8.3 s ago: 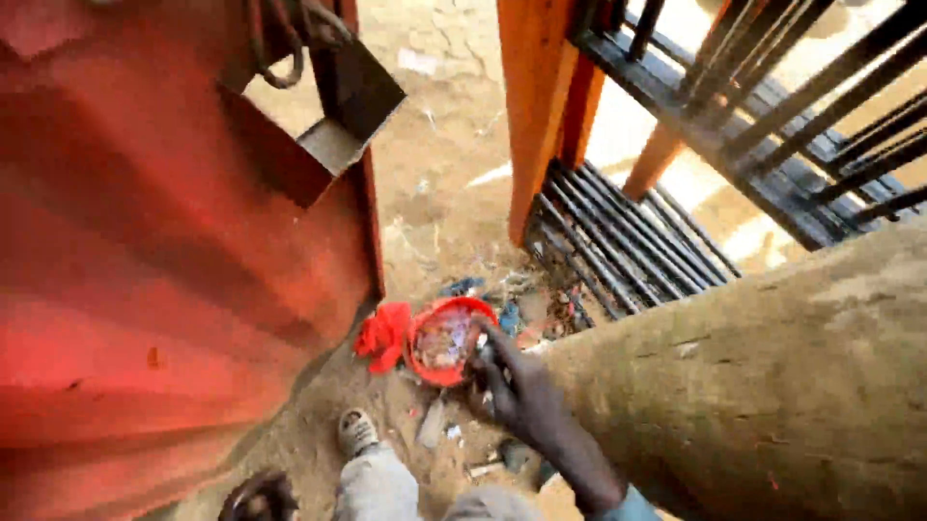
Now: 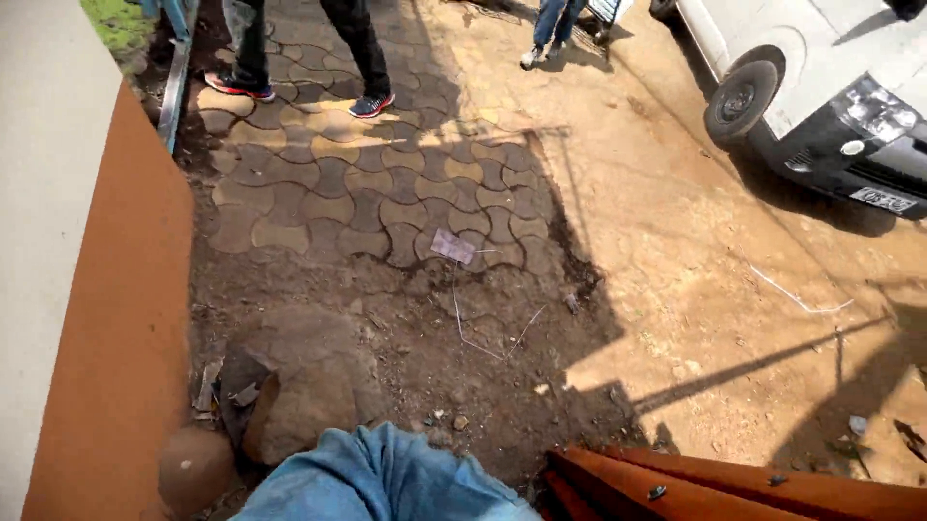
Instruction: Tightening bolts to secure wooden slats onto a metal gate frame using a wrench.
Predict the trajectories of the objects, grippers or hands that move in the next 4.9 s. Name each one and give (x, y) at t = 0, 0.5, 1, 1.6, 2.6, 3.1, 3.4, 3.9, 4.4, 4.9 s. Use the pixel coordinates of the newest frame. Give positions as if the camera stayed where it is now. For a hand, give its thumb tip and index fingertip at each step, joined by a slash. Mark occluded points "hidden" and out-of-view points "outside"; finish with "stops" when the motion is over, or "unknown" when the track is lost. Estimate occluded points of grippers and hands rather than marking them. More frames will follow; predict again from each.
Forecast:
long silver offset ring wrench: hidden hidden hidden outside hidden hidden hidden (617, 512) (617, 483) (620, 475)
small dark ring wrench: hidden hidden hidden (608, 462) (414, 194) (457, 195) (560, 227) (585, 324) (620, 353) (623, 374)

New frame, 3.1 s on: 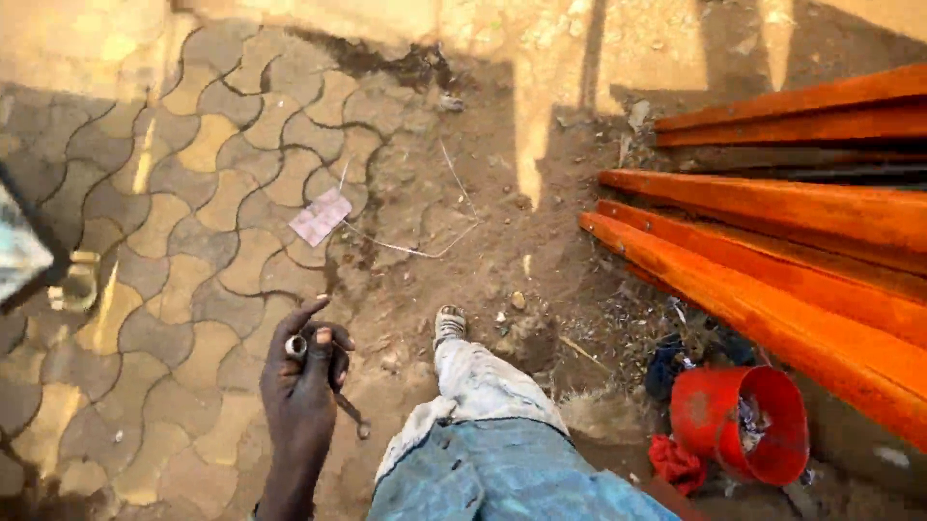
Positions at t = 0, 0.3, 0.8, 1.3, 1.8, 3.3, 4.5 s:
small dark ring wrench: (332, 389) (447, 185) (640, 264) (706, 235) (677, 197) outside (904, 211)
left hand: (328, 327)/(328, 300) (470, 187)/(471, 179) (648, 287)/(650, 291) (703, 261)/(715, 274) (676, 214)/(680, 230) outside (922, 240)/outside

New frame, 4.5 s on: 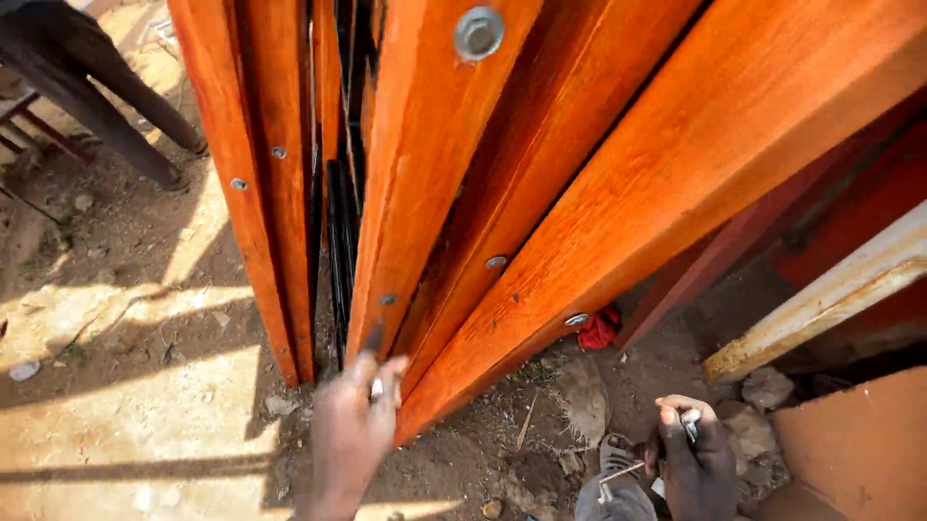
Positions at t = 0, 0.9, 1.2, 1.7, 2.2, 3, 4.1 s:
long silver offset ring wrench: (666, 449) (821, 241) (857, 102) (750, 52) (671, 80) (729, 61) (733, 27)
small dark ring wrench: (377, 389) (650, 204) (658, 128) (644, 211) (621, 199) (626, 187) (616, 190)
left hand: (398, 375)/(393, 340) (673, 184)/(669, 176) (668, 104)/(624, 72) (636, 159)/(632, 149) (615, 165)/(620, 164) (614, 156)/(589, 153) (603, 165)/(556, 159)
right hand: (668, 411)/(658, 407) (830, 207)/(801, 215) (861, 94)/(817, 101) (670, 54)/(676, 55) (643, 59)/(634, 68) (664, 67)/(648, 63) (662, 36)/(676, 43)

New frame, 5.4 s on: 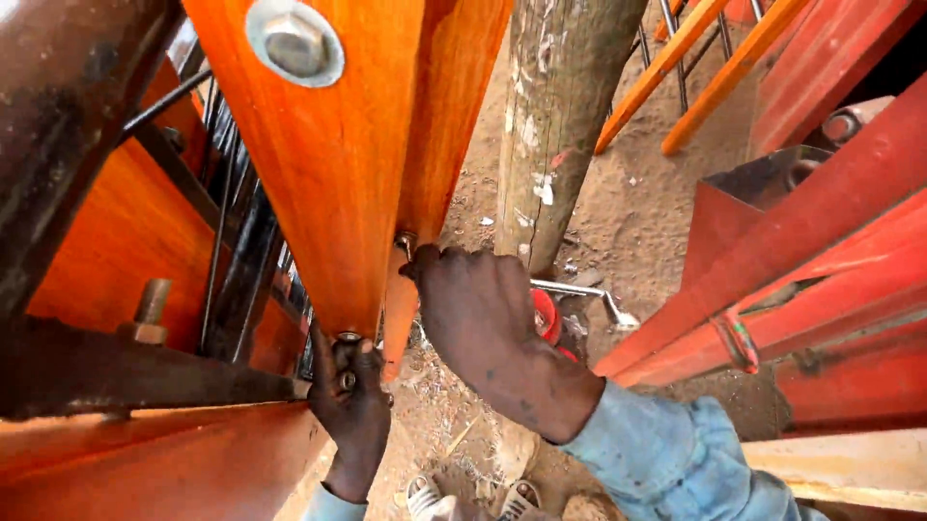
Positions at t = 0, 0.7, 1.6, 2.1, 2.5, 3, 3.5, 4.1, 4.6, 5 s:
long silver offset ring wrench: (524, 282) (505, 289) (487, 305) (523, 276) (452, 293) (471, 294) (517, 291) (459, 306) (516, 298) (450, 297)
small dark ring wrench: (358, 386) (357, 394) (361, 403) (364, 403) (367, 404) (372, 420) (369, 425) (364, 412) (362, 432) (364, 432)
left hand: (363, 346)/(317, 316) (362, 350)/(319, 317) (364, 352)/(315, 318) (365, 351)/(312, 317) (364, 349)/(313, 317) (371, 350)/(319, 314) (374, 349)/(325, 308) (383, 359)/(329, 311) (381, 359)/(329, 310) (387, 367)/(339, 312)
right hand: (430, 277)/(435, 279) (417, 290)/(444, 288) (428, 291)/(430, 282) (442, 275)/(428, 271) (414, 276)/(417, 271) (441, 281)/(446, 284) (408, 274)/(433, 278) (405, 284)/(405, 304) (418, 271)/(436, 282) (414, 275)/(405, 284)

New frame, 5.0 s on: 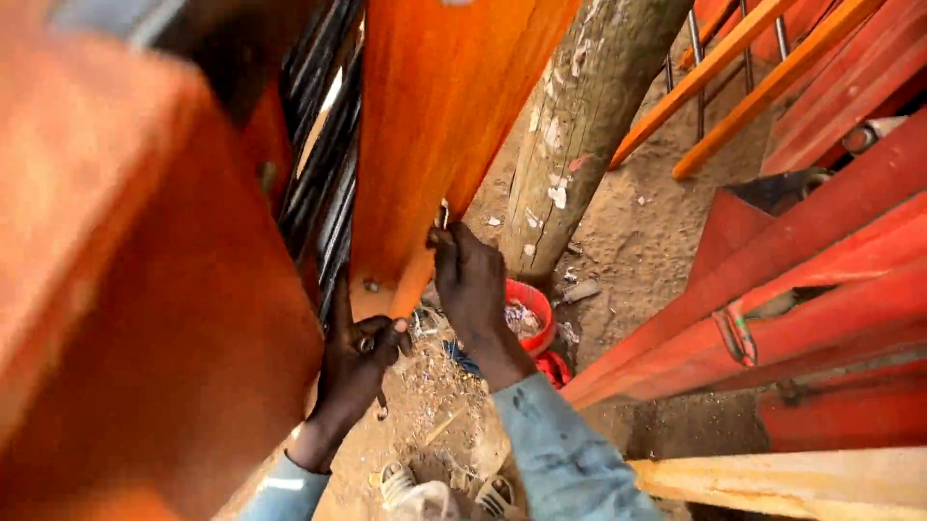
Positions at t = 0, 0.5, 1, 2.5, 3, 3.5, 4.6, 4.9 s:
long silver offset ring wrench: (471, 260) (517, 262) (510, 261) (530, 268) (518, 268) (492, 265) (461, 273) (533, 229)
small dark ring wrench: (374, 378) (372, 393) (375, 392) (373, 393) (375, 382) (378, 391) (380, 396) (375, 387)
left hand: (402, 320)/(362, 265) (394, 328)/(350, 273) (402, 334)/(350, 272) (398, 330)/(355, 270) (402, 330)/(344, 269) (403, 334)/(351, 271) (404, 339)/(350, 272) (404, 331)/(347, 269)
right hand: (440, 234)/(430, 243) (447, 235)/(457, 238) (443, 233)/(460, 238) (449, 232)/(461, 237) (440, 237)/(460, 240) (449, 236)/(443, 262) (439, 251)/(431, 254) (514, 179)/(499, 174)

